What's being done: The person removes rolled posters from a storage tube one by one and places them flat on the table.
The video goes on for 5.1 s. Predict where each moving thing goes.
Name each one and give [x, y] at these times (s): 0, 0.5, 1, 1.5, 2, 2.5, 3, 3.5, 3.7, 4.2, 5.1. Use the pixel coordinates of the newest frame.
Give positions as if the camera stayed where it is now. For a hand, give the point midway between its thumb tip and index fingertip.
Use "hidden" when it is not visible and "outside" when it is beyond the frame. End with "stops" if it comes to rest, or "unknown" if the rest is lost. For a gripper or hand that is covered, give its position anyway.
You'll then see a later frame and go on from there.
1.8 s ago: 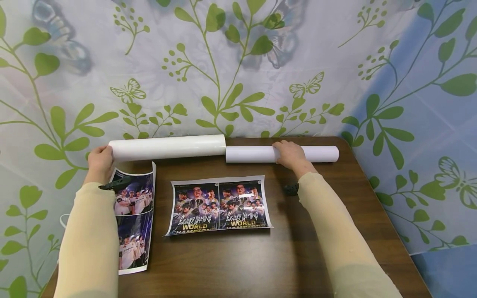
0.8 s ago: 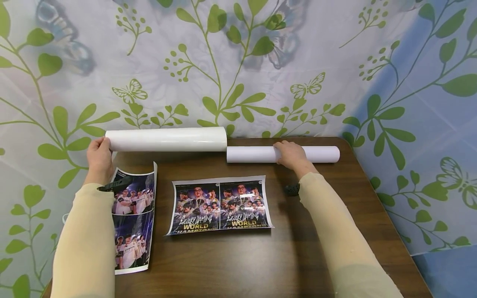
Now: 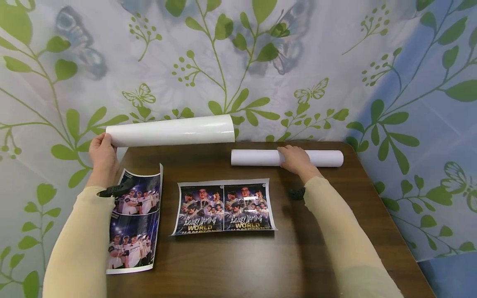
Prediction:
glossy race car poster with white back: [171, 132] [176, 129] [183, 127] [199, 132] [210, 136] [222, 139] [224, 143] [230, 140] [231, 138] [230, 144] [235, 154]
left hand: [111, 132] [115, 130] [119, 128] [133, 126] [145, 126] [158, 132] [163, 141] [163, 141] [166, 142] [169, 147] [176, 160]
right hand: [283, 156] [283, 156] [282, 150] [281, 131] [282, 133] [292, 138] [295, 147] [300, 150] [301, 152] [304, 155] [300, 158]

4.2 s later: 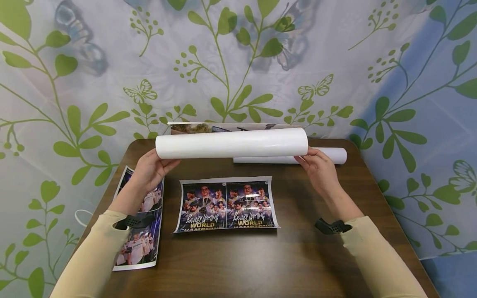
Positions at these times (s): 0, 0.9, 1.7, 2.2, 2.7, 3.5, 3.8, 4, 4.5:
glossy race car poster with white back: [233, 142] [238, 151] [242, 159] [244, 162] [246, 167] [270, 171] [291, 174] [307, 180] [330, 192]
left hand: [171, 145] [178, 158] [184, 164] [185, 165] [188, 161] [215, 163] [242, 173] [258, 180] [286, 196]
right hand: [308, 153] [303, 156] [304, 161] [304, 162] [305, 167] [331, 170] [352, 177] [368, 182] [391, 191]

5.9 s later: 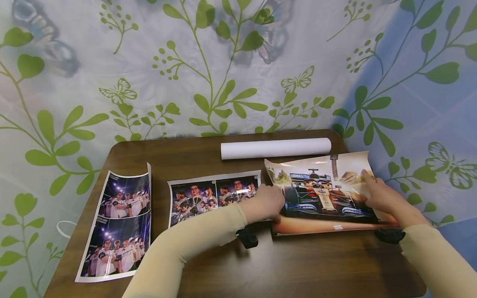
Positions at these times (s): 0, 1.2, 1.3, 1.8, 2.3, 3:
left hand: [281, 217] [281, 210] [282, 208] stops
right hand: [370, 186] [362, 190] [360, 191] [362, 197] [362, 200] unknown

